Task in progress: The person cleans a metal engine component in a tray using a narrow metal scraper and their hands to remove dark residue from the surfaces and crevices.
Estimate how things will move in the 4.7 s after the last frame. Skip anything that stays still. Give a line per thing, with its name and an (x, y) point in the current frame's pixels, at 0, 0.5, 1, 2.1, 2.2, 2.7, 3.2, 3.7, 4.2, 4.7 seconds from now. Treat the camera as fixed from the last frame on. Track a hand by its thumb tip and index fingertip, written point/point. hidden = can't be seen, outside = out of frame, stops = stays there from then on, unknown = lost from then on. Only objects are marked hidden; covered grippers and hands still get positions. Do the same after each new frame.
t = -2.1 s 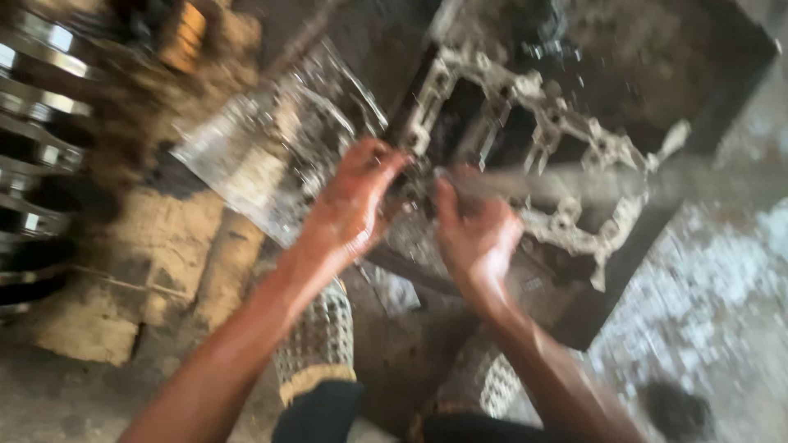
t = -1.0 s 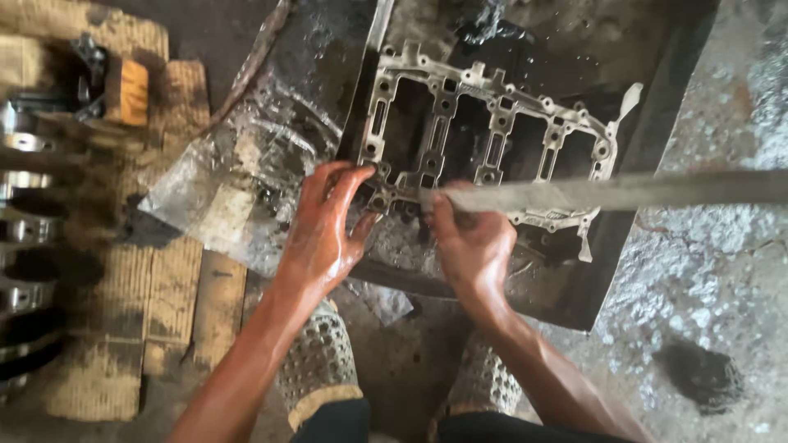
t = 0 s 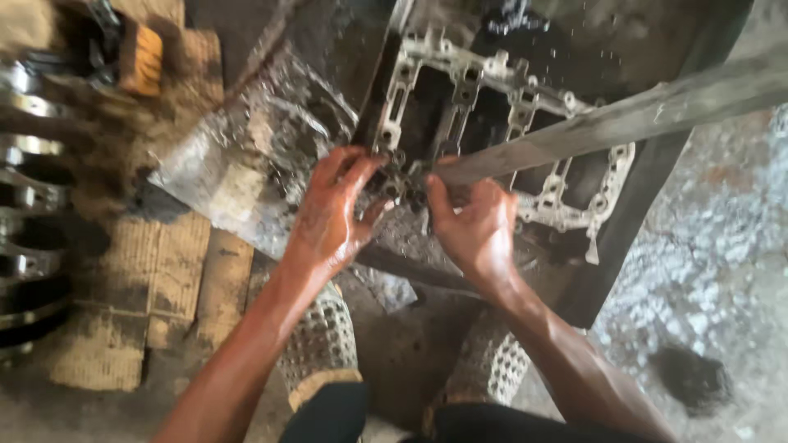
long narrow metal scraper: (609, 126) (610, 124) (610, 106) (534, 33) (551, 46) (649, 166) (685, 221) (676, 217) (675, 231) (707, 260)
left hand: (389, 202)/(385, 155) (390, 201)/(376, 145) (393, 202)/(362, 138) (395, 201)/(361, 144) (396, 202)/(362, 143) (398, 207)/(368, 145) (386, 209)/(361, 154) (391, 208)/(368, 153) (390, 213)/(374, 158) (438, 254)/(448, 211)
right hand: (438, 181)/(445, 166) (429, 173)/(436, 159) (426, 166)/(430, 146) (399, 155)/(395, 141) (406, 167)/(402, 153) (469, 193)/(471, 182) (479, 201)/(485, 193) (487, 204)/(491, 197) (505, 212)/(512, 205) (536, 222)/(530, 223)

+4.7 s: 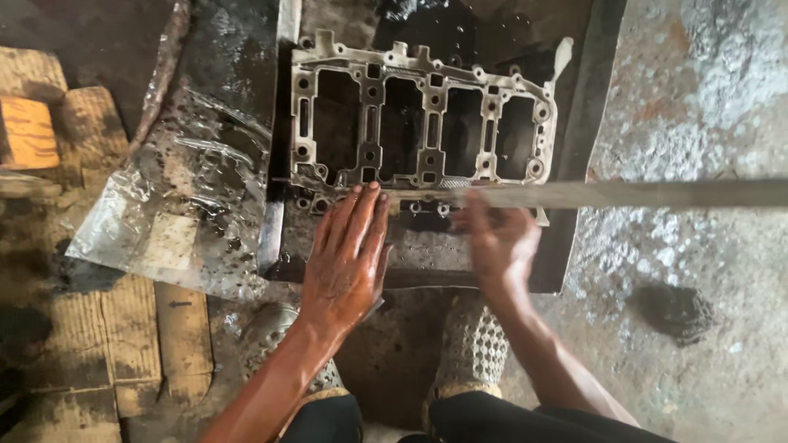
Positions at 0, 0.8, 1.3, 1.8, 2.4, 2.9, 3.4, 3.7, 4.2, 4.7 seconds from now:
long narrow metal scraper: (634, 194) (622, 179) (623, 190) (607, 180) (615, 177) (650, 205) (629, 195) (622, 192) (664, 221) (669, 225)
left hand: (386, 249)/(383, 205) (386, 251)/(384, 205) (383, 251)/(385, 206) (388, 253)/(387, 210) (384, 250)/(386, 208) (383, 252)/(385, 209) (386, 260)/(394, 221) stops
right hand: (471, 195)/(468, 196) (456, 196)/(454, 193) (459, 197)/(458, 190) (451, 200)/(451, 193) (435, 201)/(438, 196) (486, 200)/(482, 199) (446, 207)/(442, 207) (446, 203)/(444, 201) (511, 206)/(505, 206) (497, 209)/(490, 210)

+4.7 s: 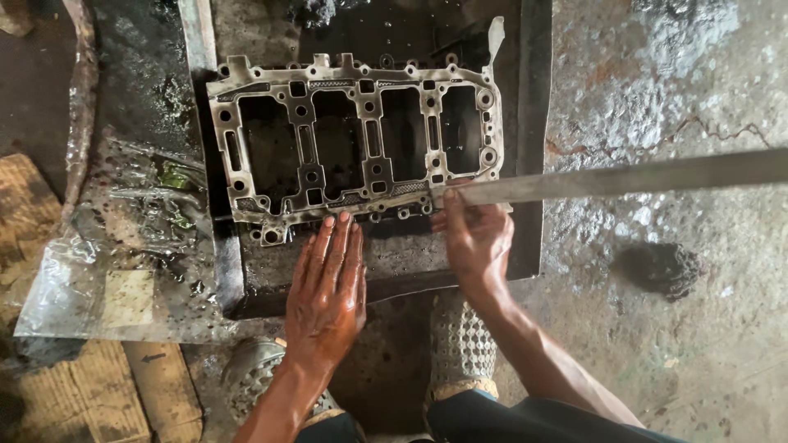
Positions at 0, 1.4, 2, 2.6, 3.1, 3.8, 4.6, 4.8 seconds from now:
long narrow metal scraper: (628, 180) (624, 190) (619, 176) (622, 178) (626, 215) (627, 199) (658, 275) (659, 284)
right hand: (458, 193)/(452, 193) (457, 194)/(457, 191) (450, 194)/(443, 193) (456, 188)/(449, 191) (445, 198)/(445, 198) (439, 200)/(435, 196) (510, 189)/(505, 183) (511, 192)/(505, 185)

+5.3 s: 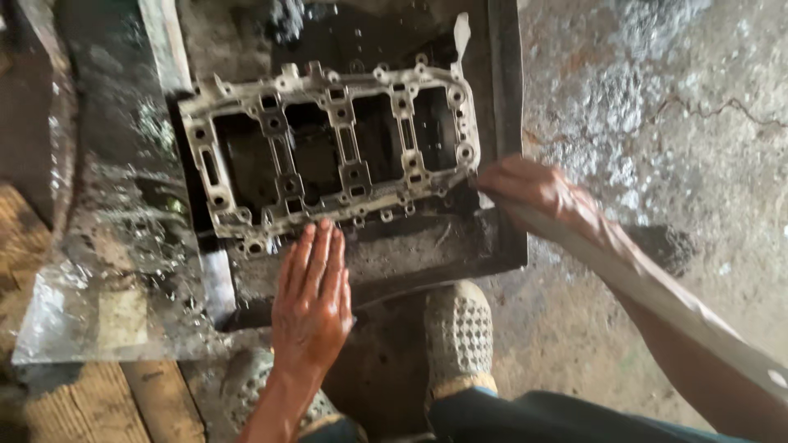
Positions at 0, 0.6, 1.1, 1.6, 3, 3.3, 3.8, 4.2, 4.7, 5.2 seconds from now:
long narrow metal scraper: (634, 283) (656, 82) (601, 67) (628, 71) (624, 35) (637, 57) (646, 24) (664, 23) (693, 21) (647, 46)
left hand: (345, 272)/(340, 234) (341, 266)/(336, 229) (341, 270)/(335, 232) (339, 271)/(334, 231) (341, 265)/(336, 225) (338, 263)/(333, 224) (333, 269)/(329, 229) (330, 268)/(326, 229) (333, 275)/(323, 237) (346, 165)/(313, 109)
right hand: (495, 191)/(478, 176) (487, 169)/(482, 165) (488, 171)/(482, 165) (476, 166)/(474, 158) (481, 114)/(481, 112) (476, 109)/(479, 104) (479, 105)/(478, 100) (465, 113)/(467, 109) (488, 127)/(488, 112) (475, 64)/(484, 50)

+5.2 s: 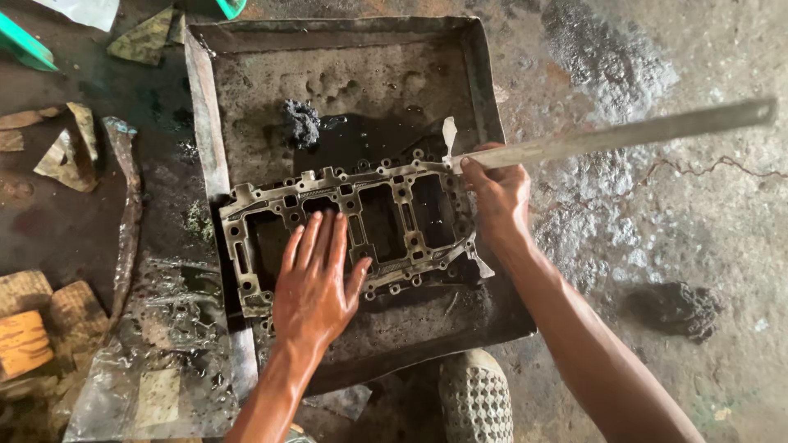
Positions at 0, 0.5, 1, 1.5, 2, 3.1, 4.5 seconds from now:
long narrow metal scraper: (616, 137) (613, 140) (537, 66) (527, 82) (433, 72) (404, 62) (393, 64)
dark steel wool scrubbing wad: (302, 123) (302, 123) (302, 123) (302, 123) (302, 123) (302, 123) (328, 161)
left hand: (367, 257)/(338, 213) (363, 257)/(335, 215) (362, 258)/(337, 214) (359, 254)/(330, 210) (335, 242)/(294, 200) (316, 169)/(301, 168) (311, 187)/(307, 178)
right hand: (471, 163)/(477, 149) (466, 154)/(465, 148) (455, 149)/(449, 145) (400, 151)/(399, 145) (335, 163)/(335, 155) (369, 122)/(371, 130) (329, 165)/(315, 147)

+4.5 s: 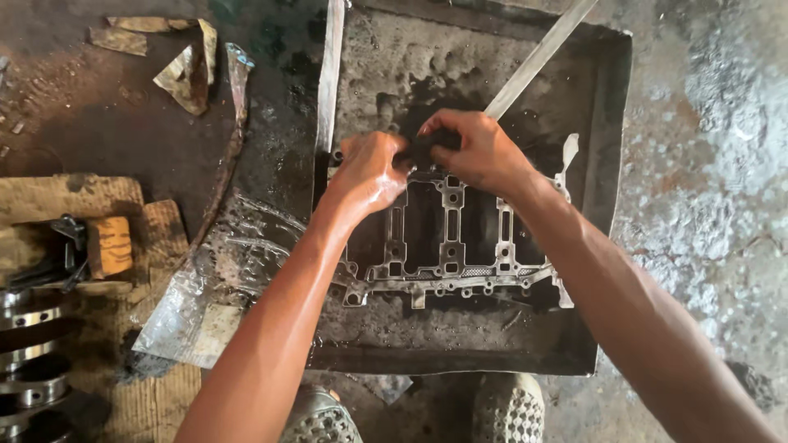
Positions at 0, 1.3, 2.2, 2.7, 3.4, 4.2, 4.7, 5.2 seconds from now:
dark steel wool scrubbing wad: (431, 145) (426, 140) (421, 149) (377, 165) (317, 176) (362, 263) (428, 259) (449, 122)
left hand: (408, 167)/(405, 157) (405, 160)/(397, 146) (402, 162)/(409, 151) (343, 181)/(332, 134) (302, 231)/(304, 195) (311, 287)/(310, 251) (377, 307)/(356, 269) (434, 333)/(431, 289)
right hand: (436, 151)/(427, 128) (425, 152)/(426, 131) (434, 160)/(429, 138) (404, 179)/(396, 160) (334, 215)/(322, 202) (376, 287)/(358, 272) (460, 294)/(430, 272) (451, 127)/(451, 112)

